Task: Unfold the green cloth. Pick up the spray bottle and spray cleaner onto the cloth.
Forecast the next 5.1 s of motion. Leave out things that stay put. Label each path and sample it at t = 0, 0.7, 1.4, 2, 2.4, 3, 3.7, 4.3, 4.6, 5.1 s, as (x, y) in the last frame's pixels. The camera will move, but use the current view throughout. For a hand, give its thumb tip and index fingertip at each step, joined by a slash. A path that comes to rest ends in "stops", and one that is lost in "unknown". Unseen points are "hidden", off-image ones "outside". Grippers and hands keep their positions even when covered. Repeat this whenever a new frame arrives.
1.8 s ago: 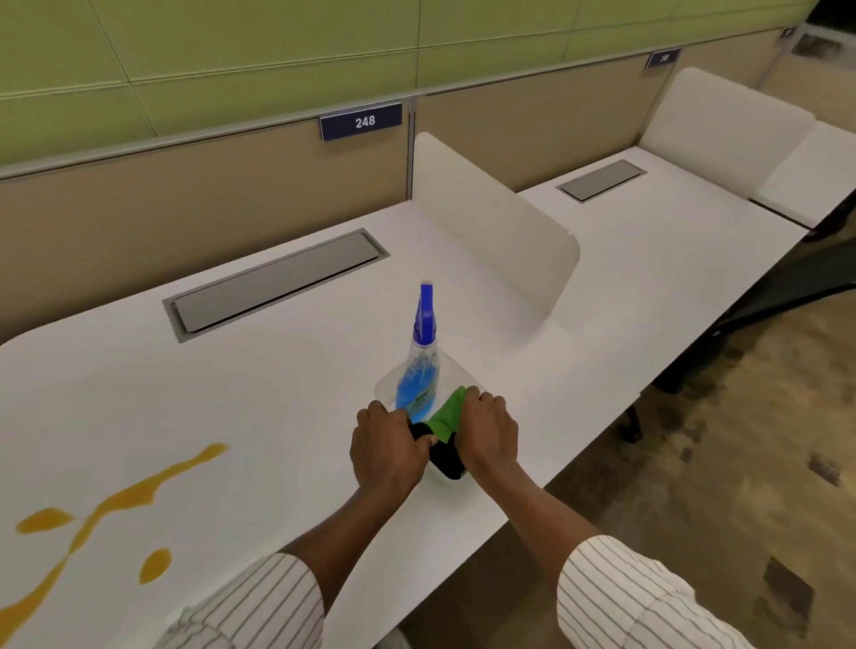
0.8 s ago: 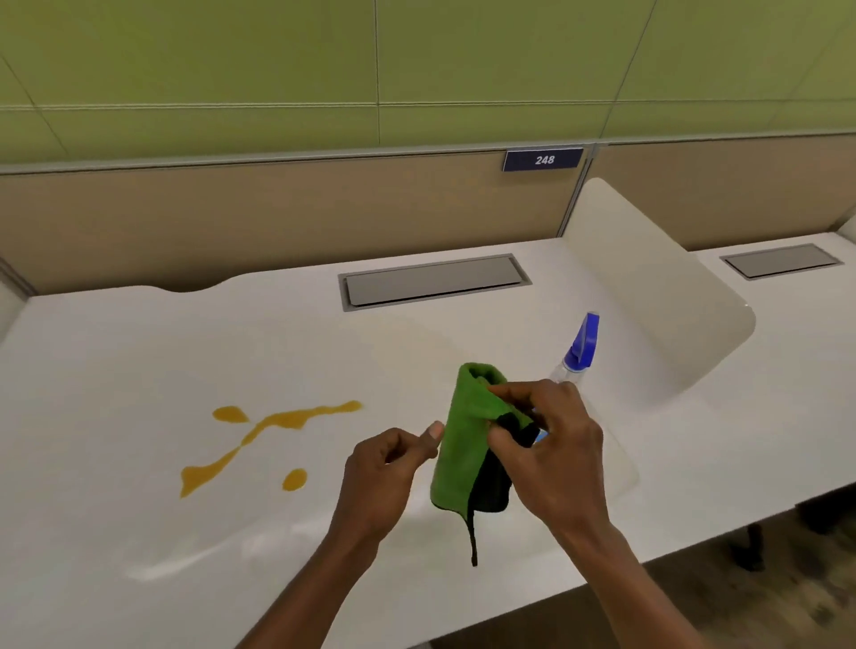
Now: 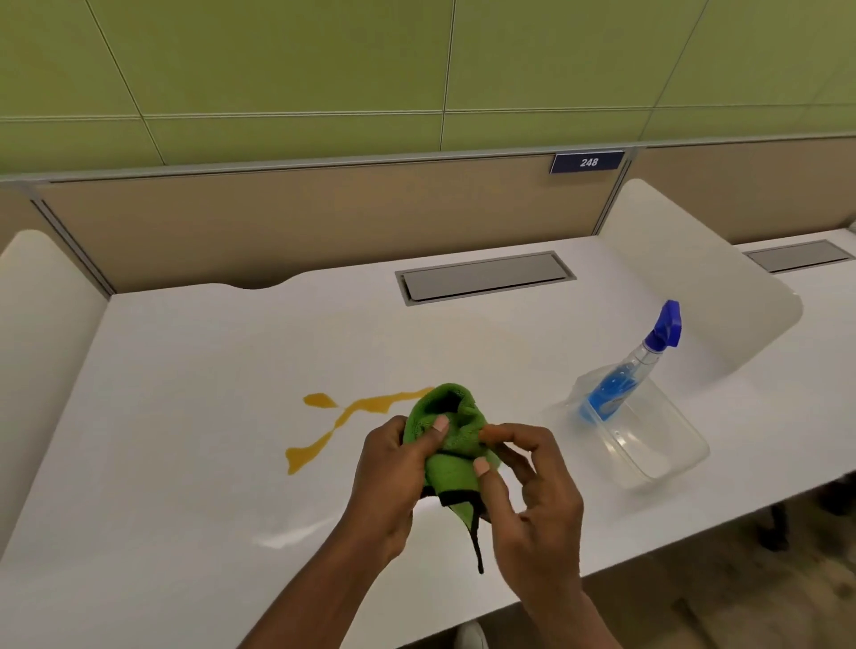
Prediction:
green cloth with black trim: (451, 448) (420, 462) (521, 450) (534, 445) (517, 398) (509, 403) (505, 426) (457, 437) (424, 445) (387, 459)
blue spray bottle: (634, 368) (634, 368) (634, 368) (634, 368) (634, 368) (634, 368) (636, 363) (661, 346) (573, 420) (526, 442)
left hand: (439, 419)/(446, 425) (378, 389)/(411, 451) (475, 318)/(534, 396) (480, 323)/(506, 398) (454, 290)/(492, 354) (445, 290)/(485, 354) (429, 315)/(475, 378) (360, 341)/(418, 399) (319, 353)/(387, 405) (271, 371)/(344, 416)
right hand: (484, 462)/(494, 435) (492, 408)/(468, 398) (505, 376)/(509, 367) (567, 375)/(579, 365) (538, 454)/(532, 436) (643, 395)/(647, 405) (633, 337)/(645, 327) (647, 307)/(660, 292) (546, 386)/(520, 381) (472, 416)/(461, 420)

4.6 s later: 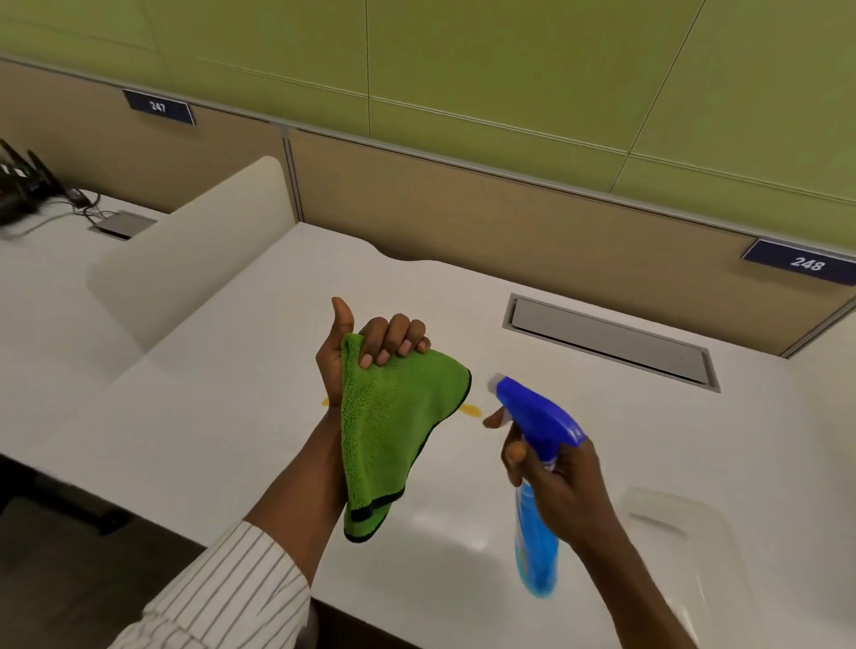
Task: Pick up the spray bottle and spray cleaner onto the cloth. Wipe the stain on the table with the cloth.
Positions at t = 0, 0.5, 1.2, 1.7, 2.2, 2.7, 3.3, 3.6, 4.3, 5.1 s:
green cloth with black trim: (391, 422) (356, 414) (373, 410) (381, 420) (394, 446) (397, 454) (392, 473) (384, 479) (446, 492) (404, 456)
blue spray bottle: (538, 488) (484, 482) (481, 497) (546, 456) (603, 432) stops
left hand: (353, 299)/(372, 364) (314, 295)/(336, 354) (336, 296)/(358, 352) (353, 301)/(367, 362) (376, 324)/(381, 385) (383, 330)/(390, 392) (381, 349)/(384, 413) (371, 348)/(368, 410) (317, 432)/(317, 422) (282, 457)/(271, 410)
right hand: (511, 427)/(498, 412) (430, 413)/(432, 420) (424, 447)/(427, 442) (540, 432)/(535, 411) (605, 399)/(600, 393) (592, 398)/(603, 388) (483, 480)/(503, 464) (402, 484)/(402, 458) (455, 485)/(468, 467) (374, 497)/(387, 440)

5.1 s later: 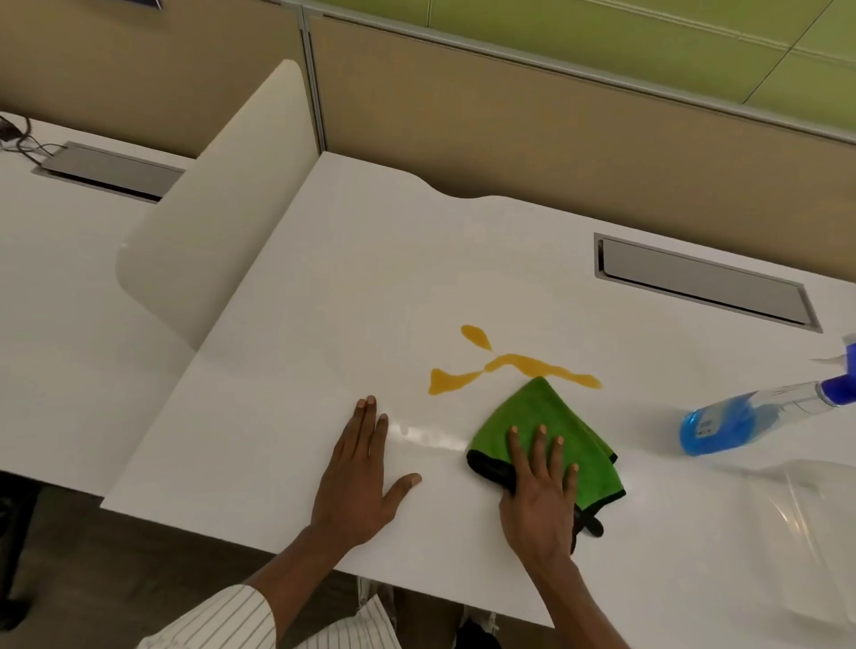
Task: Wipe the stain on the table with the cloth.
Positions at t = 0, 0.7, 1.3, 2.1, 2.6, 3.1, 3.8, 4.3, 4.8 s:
green cloth with black trim: (546, 448) (540, 432) (553, 442) (611, 403) (598, 413) (557, 422) (547, 408) (527, 383) (518, 338)
right hand: (519, 494)/(520, 431) (525, 483)/(516, 418) (534, 492)/(527, 425) (565, 415)/(583, 378) (578, 449)/(576, 397) (545, 477)/(533, 414) (541, 463)/(526, 402) (520, 432)/(511, 375) (506, 377)/(495, 331)

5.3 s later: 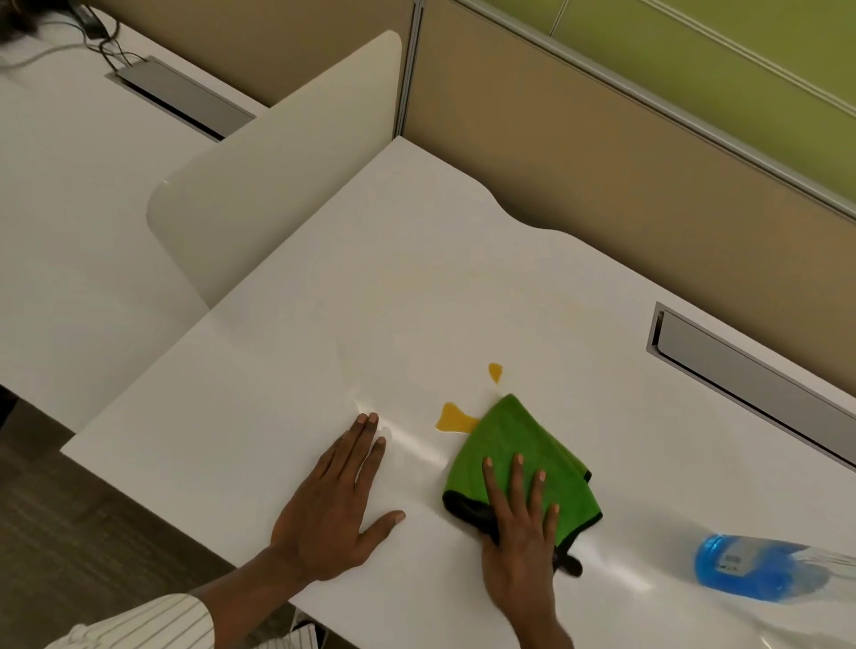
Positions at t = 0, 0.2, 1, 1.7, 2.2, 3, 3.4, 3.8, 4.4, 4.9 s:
green cloth with black trim: (520, 478) (522, 478) (546, 502) (605, 422) (526, 518) (503, 461) (504, 422) (510, 378) (488, 433) (488, 379)
right hand: (494, 536)/(503, 459) (496, 532)/(507, 457) (504, 563)/(522, 485) (574, 457)/(580, 403) (496, 592)/(496, 507) (477, 522)/(477, 450) (481, 477)/(480, 409) (482, 418)/(483, 366) (469, 495)/(461, 422) (464, 428)/(460, 371)

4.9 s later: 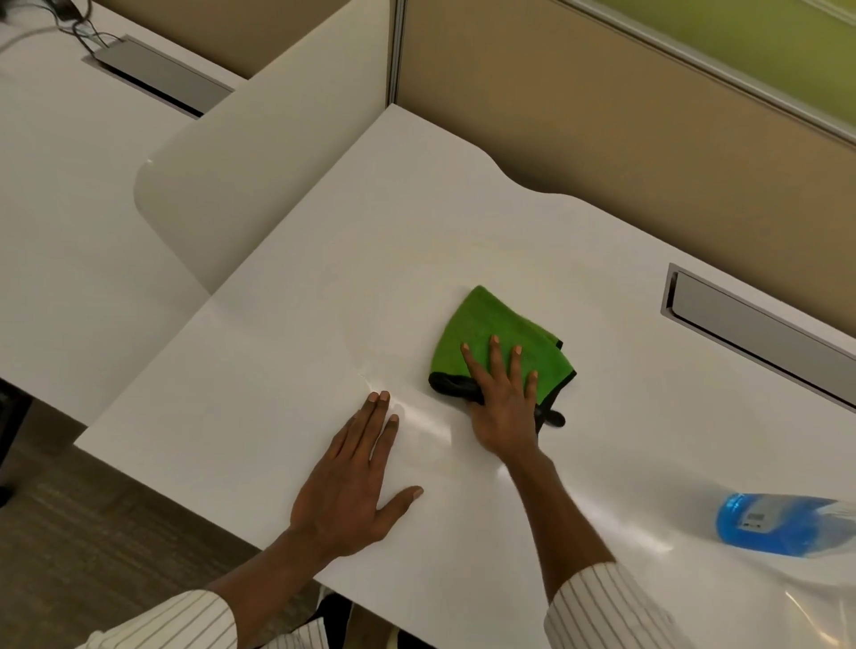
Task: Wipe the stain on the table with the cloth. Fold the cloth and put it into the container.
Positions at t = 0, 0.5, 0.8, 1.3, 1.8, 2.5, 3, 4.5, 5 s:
green cloth with black trim: (499, 351) (483, 399) (500, 312) (472, 415) (491, 310) (642, 401) (582, 517) (567, 526) (557, 585)
left hand: (416, 479)/(388, 409) (415, 479)/(387, 410) (417, 479)/(388, 411) (416, 478)/(388, 407) (417, 481)/(388, 412) (416, 480)/(387, 412) (416, 481)/(389, 412) (417, 487)/(390, 416) (481, 470)/(467, 465)
right hand: (476, 401)/(470, 344) (465, 456)/(456, 387) (473, 356)/(470, 306) (448, 478)/(445, 407) (469, 352)/(463, 302) (613, 441)/(618, 390) (545, 594)/(556, 505) (527, 572)/(551, 496) (606, 575)/(591, 543)

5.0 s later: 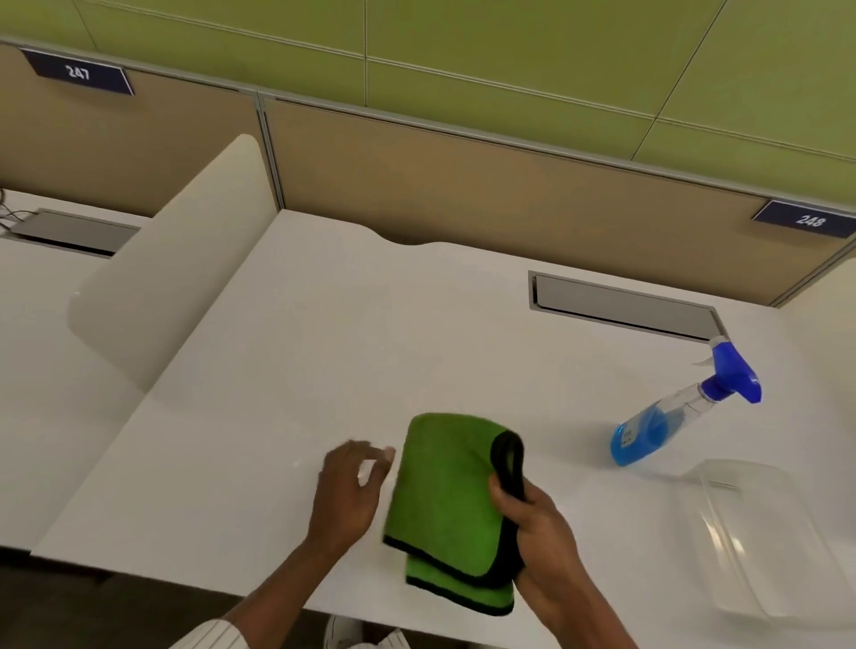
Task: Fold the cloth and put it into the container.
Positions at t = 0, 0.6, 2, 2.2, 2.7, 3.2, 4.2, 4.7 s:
green cloth with black trim: (452, 508) (513, 512) (738, 570) (799, 584) (814, 582) (827, 571) (783, 572) (768, 569)
left hand: (392, 453)/(388, 460) (461, 476)/(474, 458) (683, 548)/(646, 511) (743, 564)/(698, 524) (784, 569)/(743, 543) (796, 553)/(755, 533) (784, 562)/(743, 530) (761, 557)/(726, 549)
right hand: (482, 486)/(471, 470) (573, 507)/(556, 488) (845, 578)/(826, 556) outside (855, 573)/outside outside (825, 575)/(824, 557) (820, 590)/(807, 582)

